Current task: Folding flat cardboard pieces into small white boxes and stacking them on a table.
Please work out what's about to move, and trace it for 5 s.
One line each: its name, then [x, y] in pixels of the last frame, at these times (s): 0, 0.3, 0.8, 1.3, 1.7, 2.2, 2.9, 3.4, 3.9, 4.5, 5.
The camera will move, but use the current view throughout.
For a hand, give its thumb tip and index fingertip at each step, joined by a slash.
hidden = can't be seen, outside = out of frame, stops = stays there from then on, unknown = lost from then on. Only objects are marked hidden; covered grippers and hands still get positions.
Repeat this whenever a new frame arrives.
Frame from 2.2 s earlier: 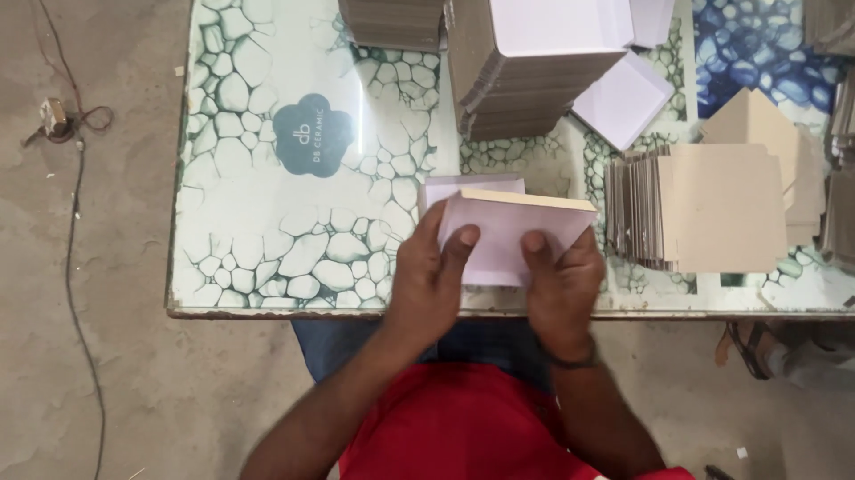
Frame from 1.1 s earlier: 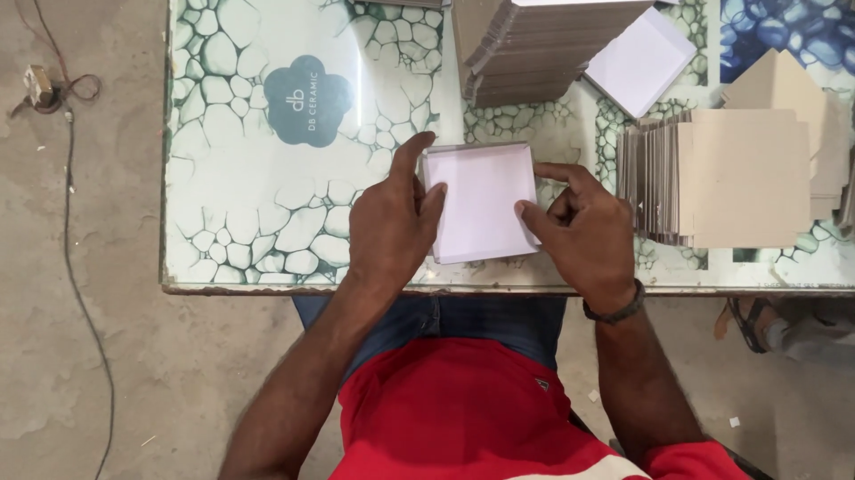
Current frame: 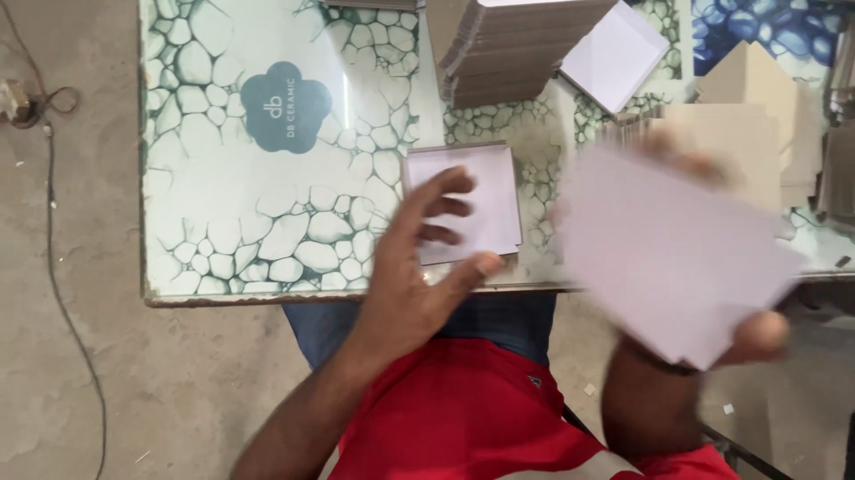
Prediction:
white and tan cardboard box blank: [675, 251] [479, 235] [485, 237] [503, 255] [494, 232] [464, 203] [443, 179] stops
white and tan cardboard box blank: [732, 144] [732, 144] [732, 144] [732, 144] [732, 144] [732, 144] [732, 144] [768, 154] [484, 236] [464, 235] [498, 252]
left hand: [487, 250]/[462, 181] [453, 228]/[446, 194] [444, 230]/[456, 207] [469, 245]/[482, 229] [424, 234]/[457, 185] [428, 204]/[396, 143] [403, 210]/[384, 166] [414, 214]/[397, 171] [446, 220]/[447, 188] [423, 220]/[433, 194] [459, 232]/[473, 201]
right hand: [690, 310]/[646, 171] [513, 247]/[507, 198] [539, 241]/[523, 215] [539, 232]/[546, 199] [588, 235]/[559, 166] [530, 193]/[554, 151] [692, 146]/[787, 96] [685, 182]/[790, 101] [541, 236]/[532, 183] [525, 236]/[507, 196] [557, 238]/[564, 188]

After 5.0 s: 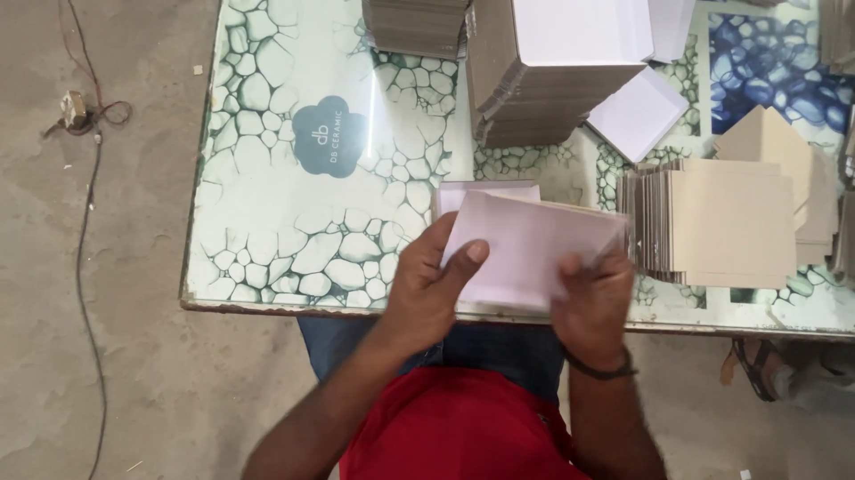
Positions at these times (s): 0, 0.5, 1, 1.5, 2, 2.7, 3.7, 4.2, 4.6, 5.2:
white and tan cardboard box blank: [532, 251] [540, 242] [507, 209] [495, 226] [494, 195] [494, 195] [494, 195] [494, 195] hidden hidden
white and tan cardboard box blank: [732, 224] [732, 224] [732, 224] [732, 224] [718, 208] [507, 229] [524, 262] [517, 253] [492, 235] [489, 230]
left hand: [482, 249]/[495, 223] [475, 244]/[488, 220] [459, 223]/[456, 196] [451, 232]/[422, 179] [441, 237]/[424, 192] [465, 233]/[468, 189] [483, 245]/[479, 201] [469, 242]/[462, 190] [448, 220]/[426, 163] [479, 258]/[470, 213]
right hand: [571, 261]/[579, 216] [604, 248]/[576, 213] [561, 210]/[574, 181] [596, 225]/[621, 194] [665, 218]/[771, 157] [541, 238]/[539, 204] [547, 256]/[547, 224] [546, 255]/[545, 218] [523, 216]/[545, 185] [515, 243]/[528, 228]

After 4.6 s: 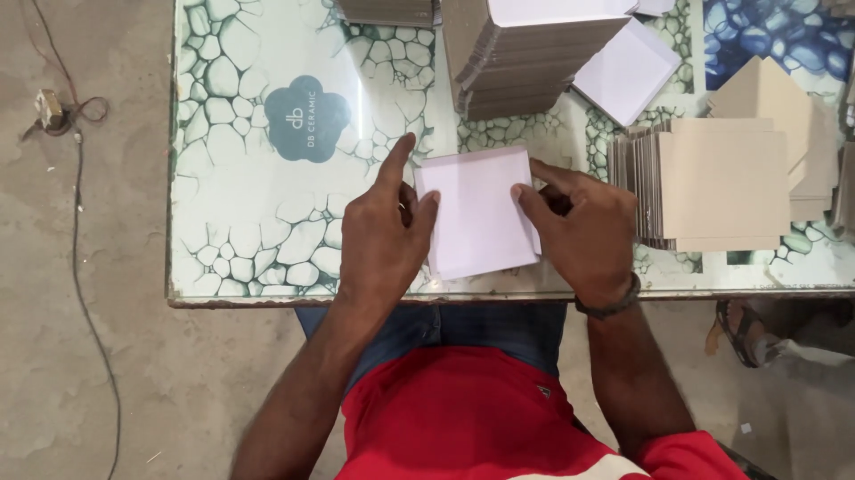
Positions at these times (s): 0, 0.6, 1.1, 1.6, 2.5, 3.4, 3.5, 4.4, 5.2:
white and tan cardboard box blank: [478, 213] [475, 209] [458, 168] [458, 168] [458, 168] [458, 168] [458, 168] hidden hidden
white and tan cardboard box blank: [724, 184] [724, 184] [724, 178] [583, 243] [493, 216] [519, 217] [507, 214] [478, 207] [484, 204]
left hand: [436, 198]/[409, 136] [471, 236]/[460, 188] [472, 246]/[462, 208] [505, 229]/[484, 167] [445, 200]/[453, 177] [452, 220]/[471, 186] [456, 223]/[469, 194] [443, 204]/[422, 148] [451, 221]/[446, 211]
right hand: [517, 189]/[538, 154] [508, 218]/[521, 201] [650, 184]/[763, 120] [622, 252]/[637, 155] [531, 218]/[521, 198] [566, 203]/[589, 140] [570, 198]/[564, 138] [520, 182]/[535, 141] [650, 176]/[772, 104]

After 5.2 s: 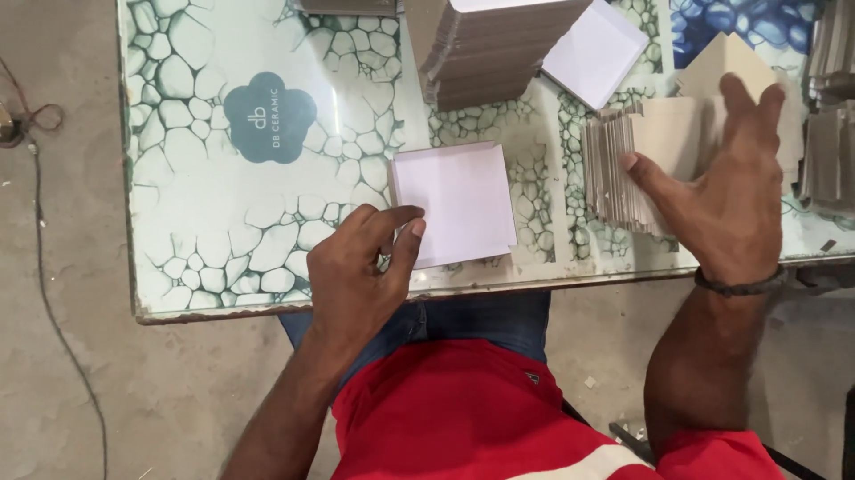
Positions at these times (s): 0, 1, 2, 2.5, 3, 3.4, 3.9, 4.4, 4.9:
white and tan cardboard box blank: [692, 157] [450, 216] [474, 265] [482, 224] [475, 197] [445, 214] [439, 207] [439, 174] [439, 174]
white and tan cardboard box blank: hidden [685, 170] [685, 170] [685, 170] [685, 170] [685, 170] [685, 170] [692, 157] [547, 250]
left hand: [420, 224]/[415, 213] [402, 214]/[388, 149] [456, 258]/[472, 232] [399, 229]/[410, 154] [432, 204]/[425, 164] [409, 215]/[380, 150] [428, 231]/[416, 196] [416, 233]/[405, 206] [473, 238]/[449, 171]
right hand: [623, 164]/[741, 84] [557, 220]/[526, 147] [530, 206]/[542, 171] [580, 218]/[555, 144] [530, 181]/[537, 125] [492, 198]/[509, 146] [495, 217]/[502, 189] [624, 164]/[732, 89] [552, 237]/[573, 179]

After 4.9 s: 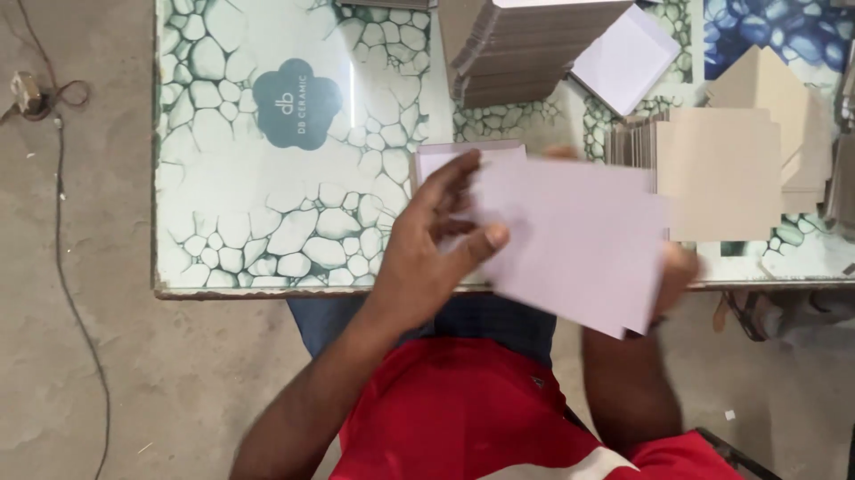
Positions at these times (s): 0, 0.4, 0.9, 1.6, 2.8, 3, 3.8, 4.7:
white and tan cardboard box blank: [572, 243] [497, 216] [495, 227] [501, 201] [509, 196] [488, 200] [478, 202] [478, 187]
white and tan cardboard box blank: [720, 175] [720, 175] [720, 175] [720, 175] [720, 175] [720, 175] [720, 175] [700, 221]
left hand: [497, 229]/[477, 163] [460, 202]/[435, 142] [409, 220]/[458, 167] [425, 223]/[454, 181] [456, 194]/[445, 141] [436, 201]/[415, 131] [426, 189]/[420, 155] [475, 221]/[452, 166]
right hand: [573, 236]/[598, 180] [541, 210]/[552, 154] [581, 218]/[553, 177] [562, 206]/[570, 177] [550, 187]/[579, 129] [528, 191]/[558, 146] [511, 198]/[528, 184] [688, 249]/[747, 106]

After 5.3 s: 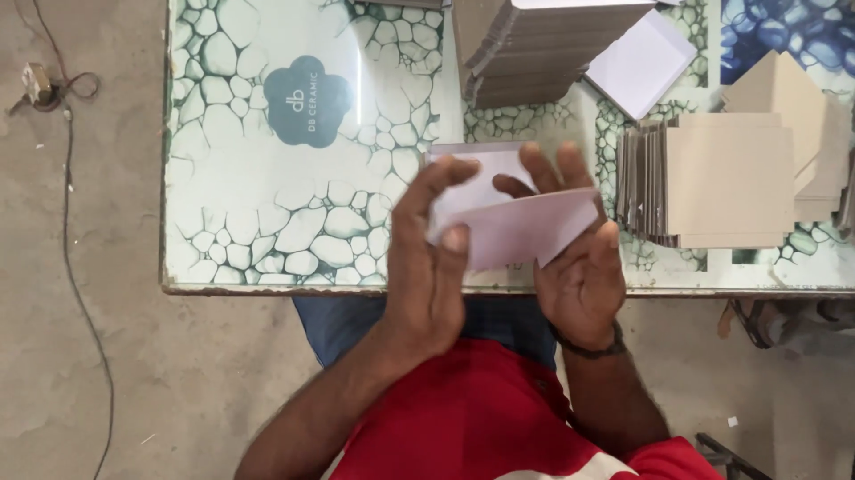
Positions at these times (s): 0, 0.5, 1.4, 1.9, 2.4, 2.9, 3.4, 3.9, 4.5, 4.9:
white and tan cardboard box blank: [518, 229] [545, 225] [518, 217] [534, 230] [490, 203] stops
white and tan cardboard box blank: [728, 180] [728, 180] [728, 180] [728, 180] [728, 180] [728, 180] [726, 172] [779, 162] [518, 233] [515, 222]
left hand: [461, 231]/[449, 170] [463, 233]/[483, 202] [469, 213]/[463, 172] [477, 239]/[485, 207] [436, 188]/[414, 123] [456, 198]/[444, 161] [457, 214]/[447, 184] [462, 224]/[455, 188] [479, 215]/[482, 186] [453, 219]/[480, 192]
right hand: [601, 231]/[564, 156] [580, 236]/[574, 193] [547, 225]/[560, 193] [573, 227]/[572, 197] [533, 190]/[557, 142] [519, 201]/[537, 165] [642, 175]/[758, 109] [697, 203]/[810, 120] [575, 253]/[542, 213] [574, 230]/[539, 181]

